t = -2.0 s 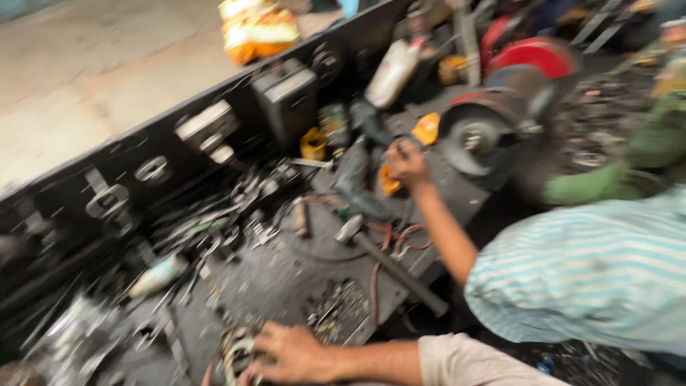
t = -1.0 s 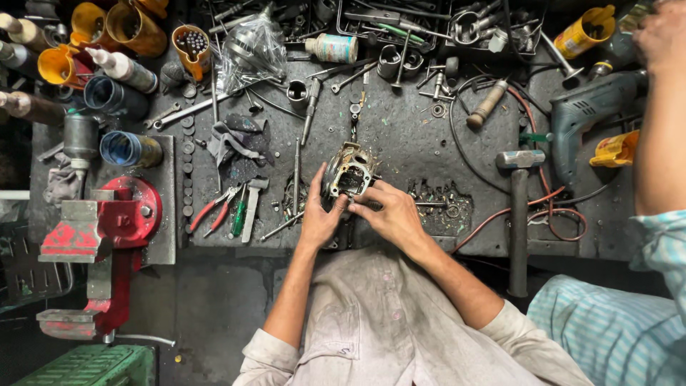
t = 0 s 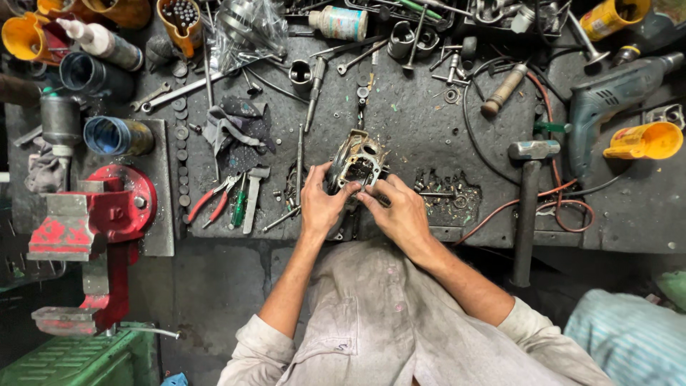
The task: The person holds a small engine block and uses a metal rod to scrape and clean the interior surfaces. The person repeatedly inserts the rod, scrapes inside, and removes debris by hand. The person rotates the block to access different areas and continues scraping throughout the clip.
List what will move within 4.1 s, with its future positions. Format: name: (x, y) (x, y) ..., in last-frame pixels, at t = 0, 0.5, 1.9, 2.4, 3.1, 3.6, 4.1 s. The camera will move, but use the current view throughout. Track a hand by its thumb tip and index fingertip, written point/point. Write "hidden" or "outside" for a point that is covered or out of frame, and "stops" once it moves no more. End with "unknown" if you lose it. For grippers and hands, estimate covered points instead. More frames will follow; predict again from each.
short metal scraping rod: (372, 193) (373, 199) (384, 193) (388, 198) (381, 194) stops
left hand: (359, 184)/(333, 163) (363, 186)/(332, 170) (368, 185)/(341, 176) stops
right hand: (360, 197)/(370, 190) (361, 201)/(373, 195) (371, 197)/(382, 188) (371, 199)/(383, 197) (369, 198)/(381, 192) stops

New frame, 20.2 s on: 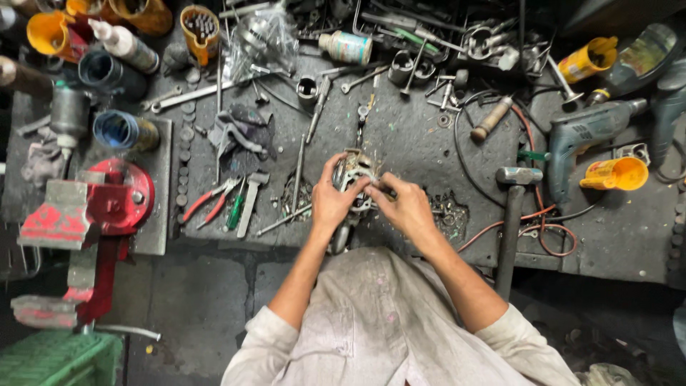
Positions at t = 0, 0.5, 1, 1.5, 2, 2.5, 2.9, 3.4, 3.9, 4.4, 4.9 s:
short metal scraping rod: (382, 189) (379, 192) (379, 193) (380, 199) (378, 196) (379, 194) (379, 197) (380, 198) (380, 194) (397, 206) (408, 202)
left hand: (365, 187)/(340, 154) (364, 188)/(335, 157) (366, 187)/(338, 155) (362, 201)/(330, 166) (362, 199)/(333, 179) (362, 196)/(334, 180) (363, 198)/(331, 178) (362, 199)/(331, 177) (363, 196)/(332, 175) (380, 207)/(331, 165) (394, 203)/(363, 160)
right hand: (367, 192)/(379, 188) (366, 196)/(376, 191) (365, 197)/(377, 192) (366, 210)/(373, 203) (366, 207)/(373, 197) (366, 207)/(373, 198) (366, 208)/(374, 198) (366, 211)/(373, 202) (366, 206)/(374, 195) (384, 216)/(395, 208) (397, 212)/(405, 203)

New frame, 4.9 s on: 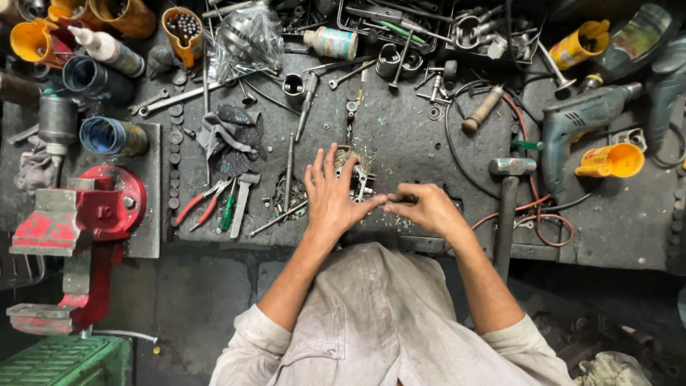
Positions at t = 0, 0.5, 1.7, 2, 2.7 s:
short metal scraping rod: (399, 197) (391, 211) (390, 203) (388, 206) (385, 213)
right hand: (388, 208)/(396, 199) (374, 216)/(386, 212) (376, 209)/(388, 205) (375, 211)/(385, 206) (371, 212)/(380, 209)

